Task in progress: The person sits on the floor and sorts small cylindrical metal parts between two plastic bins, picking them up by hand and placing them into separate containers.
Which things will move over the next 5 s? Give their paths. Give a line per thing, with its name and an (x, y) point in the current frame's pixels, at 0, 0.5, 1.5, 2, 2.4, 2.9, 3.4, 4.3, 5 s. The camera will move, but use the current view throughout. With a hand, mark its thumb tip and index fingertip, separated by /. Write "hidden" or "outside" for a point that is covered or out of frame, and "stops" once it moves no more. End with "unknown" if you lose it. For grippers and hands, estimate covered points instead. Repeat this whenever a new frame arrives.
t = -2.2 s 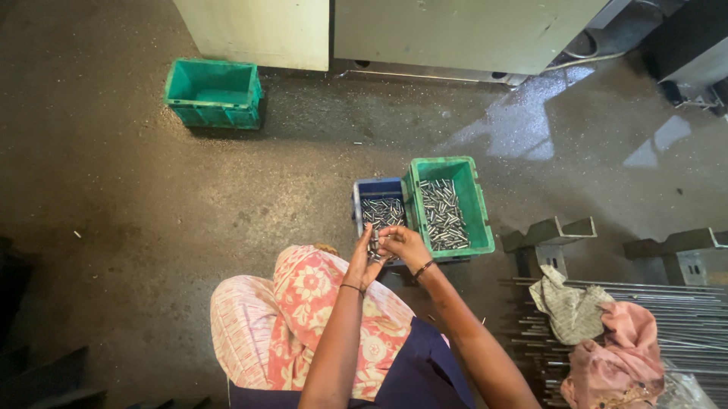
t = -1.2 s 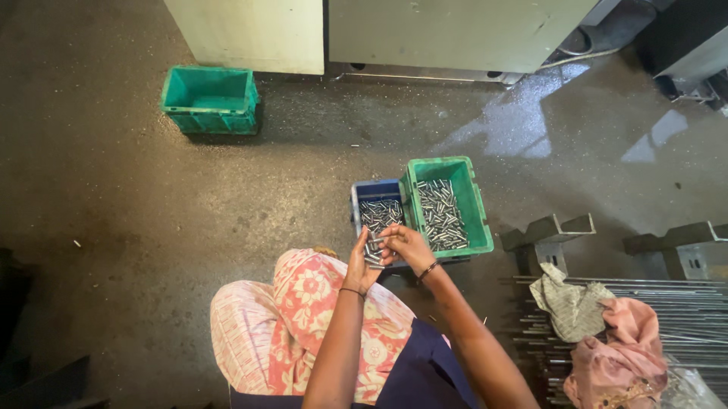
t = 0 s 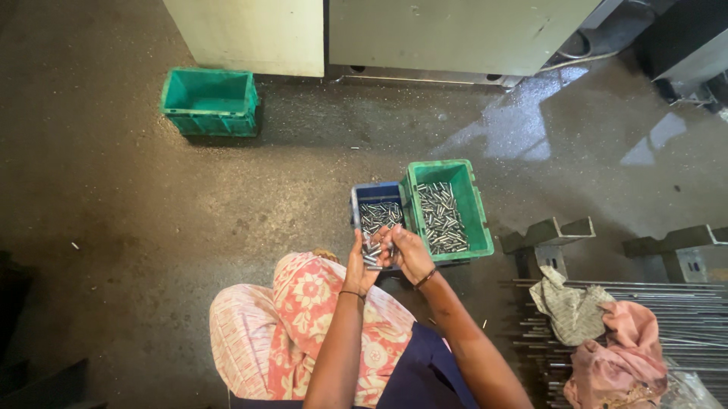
left hand: (357, 231)/(385, 232) (351, 232)/(381, 227) (366, 233)/(390, 236) (363, 232)/(388, 234) (353, 232)/(381, 227) (355, 232)/(369, 242) (354, 232)/(366, 243) (367, 233)/(383, 239) (367, 234)/(393, 237)
right hand: (399, 229)/(388, 241) (370, 269)/(379, 265) (385, 247)/(381, 244) (388, 248)/(382, 244) (379, 252)/(381, 239) (382, 250)/(378, 242) (381, 247)/(382, 240) (387, 250)/(388, 242) (386, 250)/(381, 246)

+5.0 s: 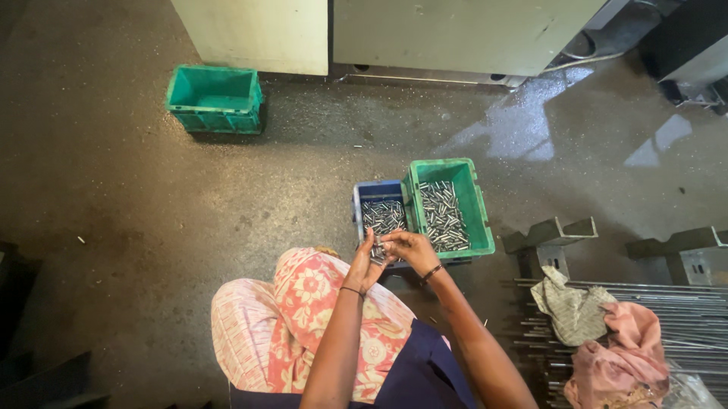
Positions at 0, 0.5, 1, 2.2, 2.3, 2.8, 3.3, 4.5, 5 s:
left hand: (370, 230)/(395, 233) (356, 229)/(382, 224) (356, 229)/(381, 225) (368, 229)/(386, 239) (364, 228)/(389, 232) (362, 230)/(390, 229) (372, 230)/(391, 236) (374, 231)/(390, 238) (371, 229)/(384, 230)
right hand: (388, 246)/(383, 243) (391, 239)/(393, 227) (372, 264)/(377, 251) (391, 238)/(385, 239) (399, 233)/(388, 240) (381, 259)/(380, 258) (389, 242)/(385, 240) (397, 242)/(390, 239) (378, 253)/(378, 244)

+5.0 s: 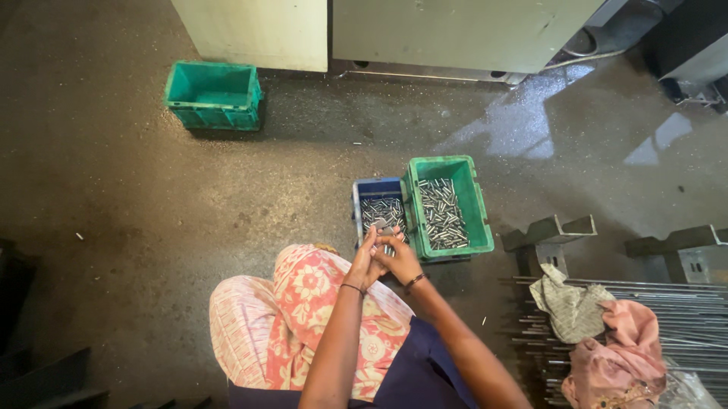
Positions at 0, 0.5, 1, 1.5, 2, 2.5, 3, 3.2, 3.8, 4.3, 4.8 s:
small flat metal gauge: (383, 232) (377, 232) (386, 236) (379, 241) (400, 220) (393, 222) (395, 222) (395, 224) (389, 230) (398, 226) (386, 230)
handful of metal pins: hidden hidden hidden hidden hidden hidden hidden (437, 222) (466, 210) (420, 237) (387, 257)
left hand: (369, 227)/(382, 228) (366, 226)/(380, 235) (373, 228)/(386, 238) (370, 231)/(376, 233) (393, 224)/(398, 223) (387, 225)/(391, 224) (393, 225)/(395, 225) (393, 225)/(395, 225) (386, 230)/(387, 228) (390, 232)/(399, 228) (379, 236)/(393, 234)
right hand: (376, 251)/(376, 242) (403, 238)/(397, 235) (403, 235)/(396, 234) (413, 213)/(419, 203) (416, 212)/(428, 189) (415, 237)/(416, 214) (416, 233)/(417, 220) (424, 219)/(432, 210) (483, 193)/(472, 192) (439, 222)/(429, 225) (385, 251)/(386, 248)

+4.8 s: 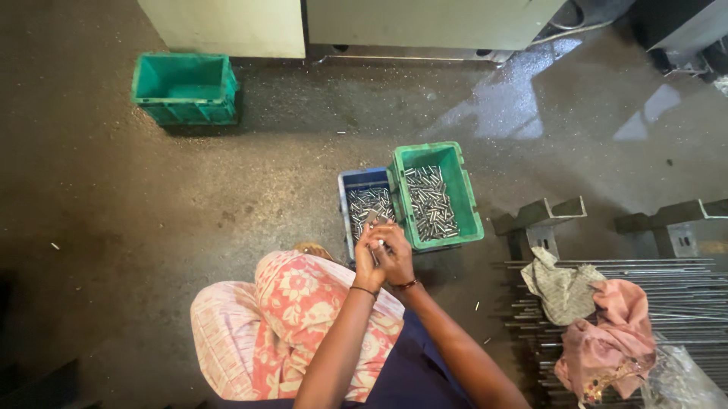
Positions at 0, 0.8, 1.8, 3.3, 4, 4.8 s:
small flat metal gauge: (373, 219) (381, 230) (385, 234) (382, 233) (379, 233) (376, 232)
left hand: (366, 226)/(380, 223) (367, 227)/(381, 234) (373, 229)/(387, 242) (370, 227)/(384, 244) (368, 228)/(378, 236) (362, 228)/(372, 238)
right hand: (370, 243)/(371, 240) (396, 224)/(389, 224) (396, 227)/(389, 232) (395, 229)/(390, 227) (408, 216)/(399, 221) (367, 254)/(362, 240)

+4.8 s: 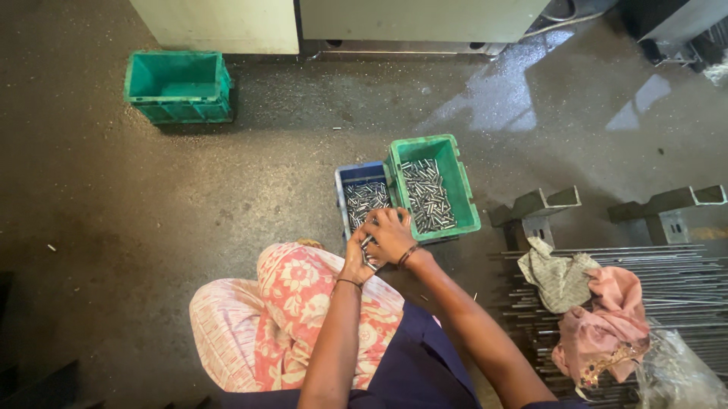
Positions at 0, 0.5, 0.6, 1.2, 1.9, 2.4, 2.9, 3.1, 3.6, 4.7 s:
small flat metal gauge: (377, 226) (375, 225) (377, 224) (373, 223) (354, 221) (356, 223) (379, 230) stops
handful of metal pins: (369, 253) (372, 248) (374, 247) (371, 245) (361, 240) (362, 240) (371, 245) stops
left hand: (364, 223)/(373, 232) (364, 222)/(379, 230) (366, 222)/(380, 233) (361, 222)/(375, 228) (342, 223)/(355, 221) (344, 223)/(360, 221) (365, 224)/(378, 231) (371, 224)/(389, 237) stops
right hand: (370, 248)/(364, 234) (384, 251)/(380, 243) (382, 255)/(377, 243) (383, 249)/(383, 241) (375, 259)/(379, 247) (367, 255)/(376, 244) (401, 226)/(403, 218) (397, 228)/(398, 220) (396, 230)/(398, 221) (395, 230)/(387, 228)

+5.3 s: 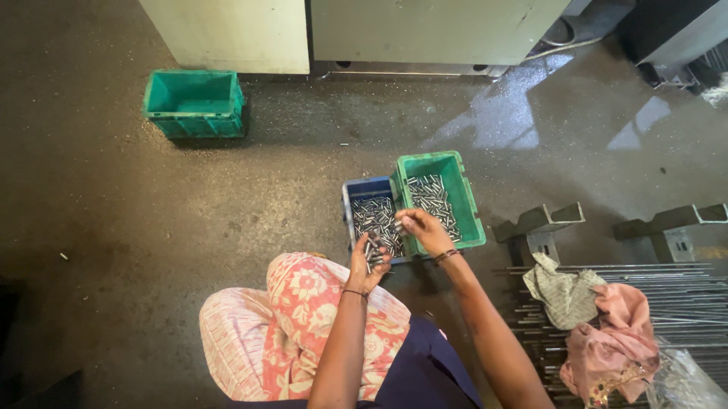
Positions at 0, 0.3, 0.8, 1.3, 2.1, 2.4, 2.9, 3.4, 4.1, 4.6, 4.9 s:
left hand: (365, 233)/(376, 241) (364, 230)/(378, 238) (365, 233)/(380, 238) (374, 233)/(389, 246) (367, 232)/(379, 237) (365, 232)/(384, 239) (370, 234)/(386, 242) (376, 235)/(388, 249) (371, 233)/(383, 244) (371, 233)/(389, 245) (376, 234)/(389, 247)
right hand: (405, 220)/(398, 216) (381, 260)/(378, 248) (391, 236)/(391, 234) (394, 235)/(389, 234) (399, 246)/(401, 244) (381, 263)/(381, 253) (402, 230)/(404, 233) (397, 242)/(393, 240) (378, 263)/(377, 249) (395, 237)/(391, 235) (393, 241)/(392, 238)

